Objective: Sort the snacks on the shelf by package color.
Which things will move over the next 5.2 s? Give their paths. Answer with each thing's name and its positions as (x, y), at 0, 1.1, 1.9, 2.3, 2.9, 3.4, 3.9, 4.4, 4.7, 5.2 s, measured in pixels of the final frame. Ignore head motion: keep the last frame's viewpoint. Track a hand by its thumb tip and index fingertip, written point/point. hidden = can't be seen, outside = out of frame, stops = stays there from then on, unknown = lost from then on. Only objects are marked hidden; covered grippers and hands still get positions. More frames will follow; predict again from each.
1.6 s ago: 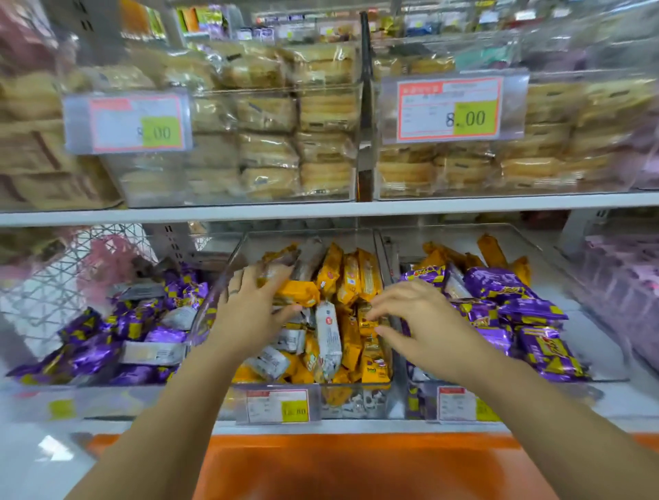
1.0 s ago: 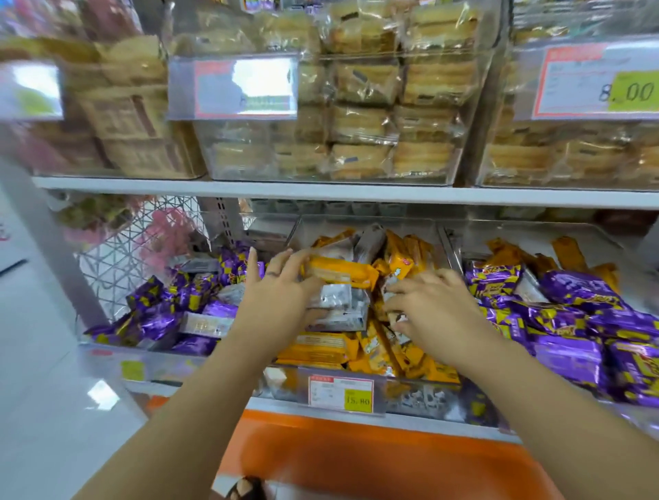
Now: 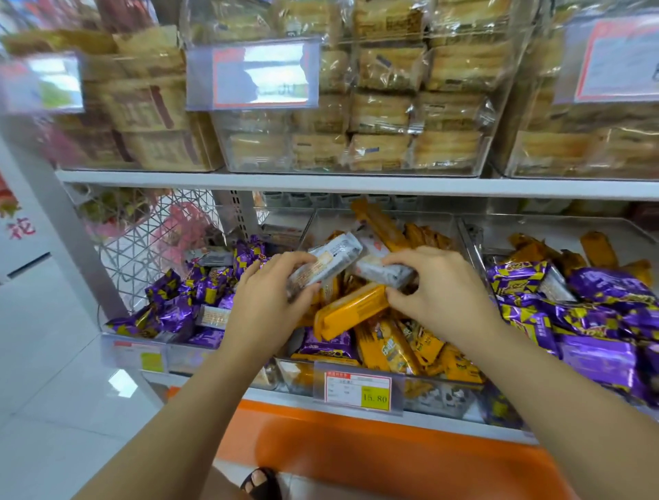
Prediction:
purple snack packet: (327, 344) (327, 344) (325, 337) (366, 272) (602, 295) (564, 287) stops
white snack bar: (325, 262) (334, 251) (334, 251) (334, 251) (334, 251) (334, 251) (334, 251) (334, 251) (334, 251) hidden
left hand: (317, 279)/(313, 254) (293, 288)/(309, 276) (287, 292)/(296, 275) (295, 289)/(308, 276) (461, 342)/(465, 305) (372, 328)/(373, 306) (355, 315)/(364, 287) (363, 323)/(373, 264) (367, 317)/(373, 275) (371, 273)/(365, 255)
right hand: (387, 285)/(376, 253) (343, 319)/(326, 312) (323, 351)/(325, 320) (366, 288)/(359, 247) (596, 319)/(609, 302) (478, 318)/(464, 299) (410, 332)/(363, 306) (436, 318)/(407, 296) (426, 305)/(408, 291) (385, 290)/(377, 251)

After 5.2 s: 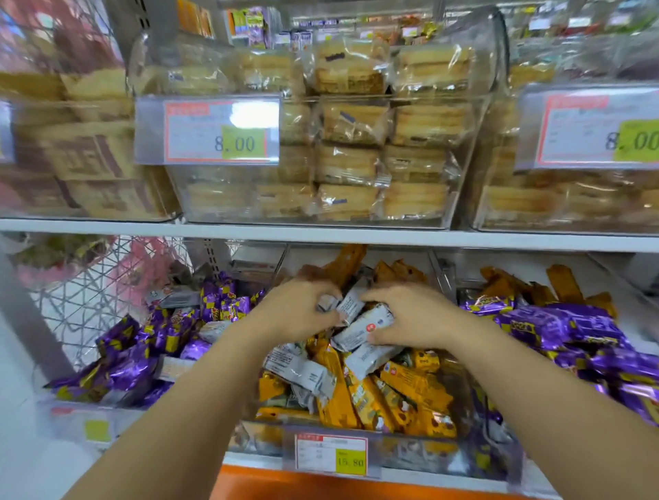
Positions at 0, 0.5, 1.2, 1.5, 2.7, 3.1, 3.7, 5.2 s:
orange snack bar: hidden (306, 295) (318, 313) (313, 334) (294, 346) (275, 343) stops
left hand: (345, 315)/(339, 294) (348, 393)/(351, 327) (314, 320)/(325, 292) (318, 381)/(319, 313) (302, 373)/(306, 332) (272, 294)/(279, 278) (267, 289)/(278, 273) (271, 284)/(278, 273)
right hand: (361, 334)/(352, 290) (360, 349)/(352, 305) (331, 329)/(315, 278) (334, 338)/(320, 289) (336, 324)/(340, 318) (313, 282)/(307, 261) (311, 290)/(321, 294) (313, 292)/(303, 283)

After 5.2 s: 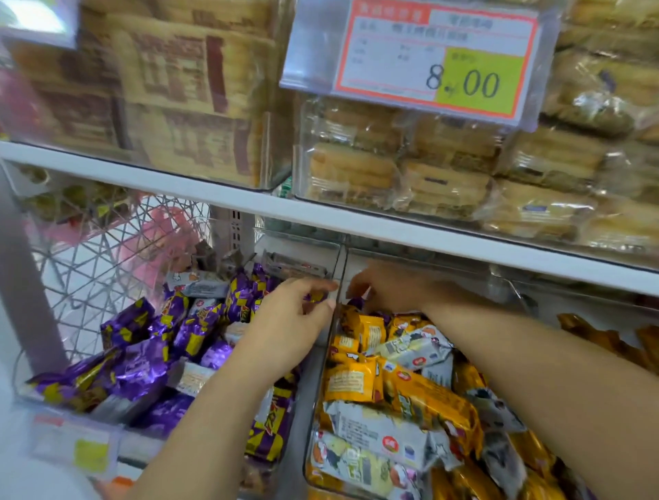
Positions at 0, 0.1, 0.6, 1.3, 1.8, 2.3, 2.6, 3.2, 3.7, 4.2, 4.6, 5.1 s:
purple snack packet: (357, 303) (363, 303) (367, 305) (387, 277) outside outside hidden hidden hidden hidden hidden hidden
left hand: (333, 294)/(340, 280) (334, 292)/(340, 277) (332, 295)/(340, 282) (342, 301)/(351, 283) (450, 415)/(467, 361) (447, 359)/(447, 317) (502, 379)/(503, 355) (413, 321)/(410, 319) (402, 354)/(414, 339) (401, 367)/(414, 342) (400, 357)/(407, 329) (430, 322)/(417, 310)
right hand: (362, 307)/(348, 294) (360, 309)/(349, 301) (375, 305)/(363, 297) (411, 287)/(388, 266) (652, 424)/(632, 345) outside (622, 396)/(585, 357) (504, 404)/(476, 373) (423, 323)/(414, 282) (405, 335)/(388, 291) (445, 312)/(412, 288) (511, 349)/(488, 326)

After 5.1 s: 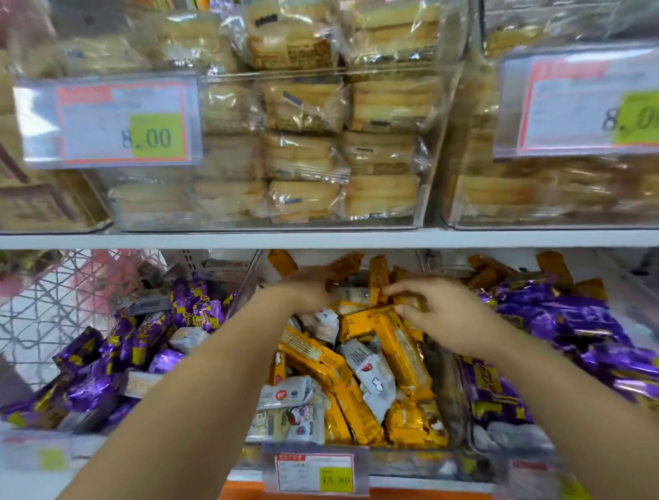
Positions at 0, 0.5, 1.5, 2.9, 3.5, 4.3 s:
purple snack packet: hidden hidden (345, 298) (354, 294) (322, 285) (547, 335)
white snack bar: hidden (352, 304) (392, 338) (389, 339) (389, 333) (389, 333)
left hand: (344, 291)/(340, 282) (351, 314)/(348, 292) (336, 287)/(346, 279) (339, 292)/(339, 302) (291, 269)/(297, 280) (503, 300)/(504, 313)
right hand: (394, 301)/(378, 286) (383, 307)/(363, 288) (383, 325)/(380, 311) (383, 323)/(378, 312) (379, 349)/(374, 324) (537, 376)/(553, 319)

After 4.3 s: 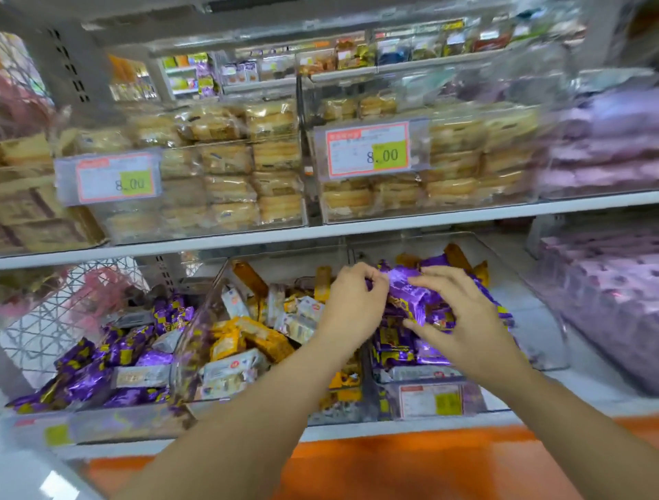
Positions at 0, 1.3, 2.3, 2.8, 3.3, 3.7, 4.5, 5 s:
purple snack packet: (409, 292) (443, 285) (392, 294) hidden hidden hidden hidden hidden
orange snack bar: (481, 272) (473, 275) (272, 275) hidden hidden hidden hidden hidden
white snack bar: (420, 373) (420, 373) (420, 373) (420, 373) (420, 373) (406, 376) (404, 376) (414, 343)
left hand: (382, 272)/(385, 282) (453, 305)/(454, 277) (260, 311)/(266, 304) (292, 316)/(300, 302) (301, 350)/(319, 317) (309, 303)/(320, 290) (370, 315)/(380, 314) (380, 304)/(397, 282)
right hand: (405, 320)/(404, 278) (482, 277)/(461, 258) (272, 282)/(281, 278) (353, 298)/(339, 294) (407, 313)/(396, 289) (382, 359)/(362, 342) (399, 370)/(386, 361) (395, 331)/(392, 312)

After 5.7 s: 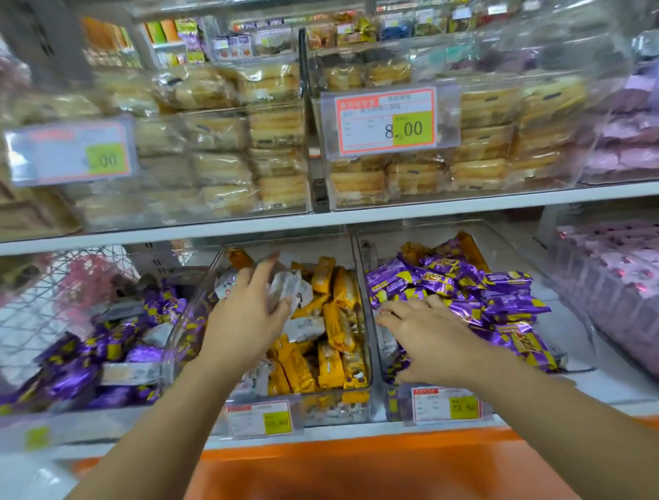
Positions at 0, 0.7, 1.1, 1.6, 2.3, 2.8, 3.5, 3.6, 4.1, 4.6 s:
white snack bar: (287, 290) (274, 316) hidden hidden hidden hidden hidden hidden hidden hidden
white snack bar: (386, 340) (318, 303) (323, 327) hidden hidden hidden hidden hidden hidden hidden
white snack bar: hidden hidden hidden (368, 256) (342, 281) (320, 310) hidden hidden hidden hidden
orange snack bar: (414, 253) (414, 253) (414, 253) (414, 253) (414, 253) (414, 253) (410, 258) (410, 259) (390, 263) (348, 314)
left hand: (291, 294)/(277, 258) (267, 320)/(267, 311) (299, 304)/(306, 294) (368, 287)/(374, 271) (336, 291)/(338, 247) (326, 365)/(322, 351) (383, 281)/(391, 263) (382, 282)/(388, 266) (380, 280)/(379, 248) (327, 289)/(347, 274)
right hand: (386, 368)/(368, 307) (331, 328)/(320, 299) (386, 300)/(374, 284) (367, 270)/(370, 270) (340, 291)/(334, 263) (390, 296)/(393, 264) (420, 263)/(413, 243) (411, 266)/(406, 245) (406, 264)/(404, 246) (336, 327)/(339, 299)

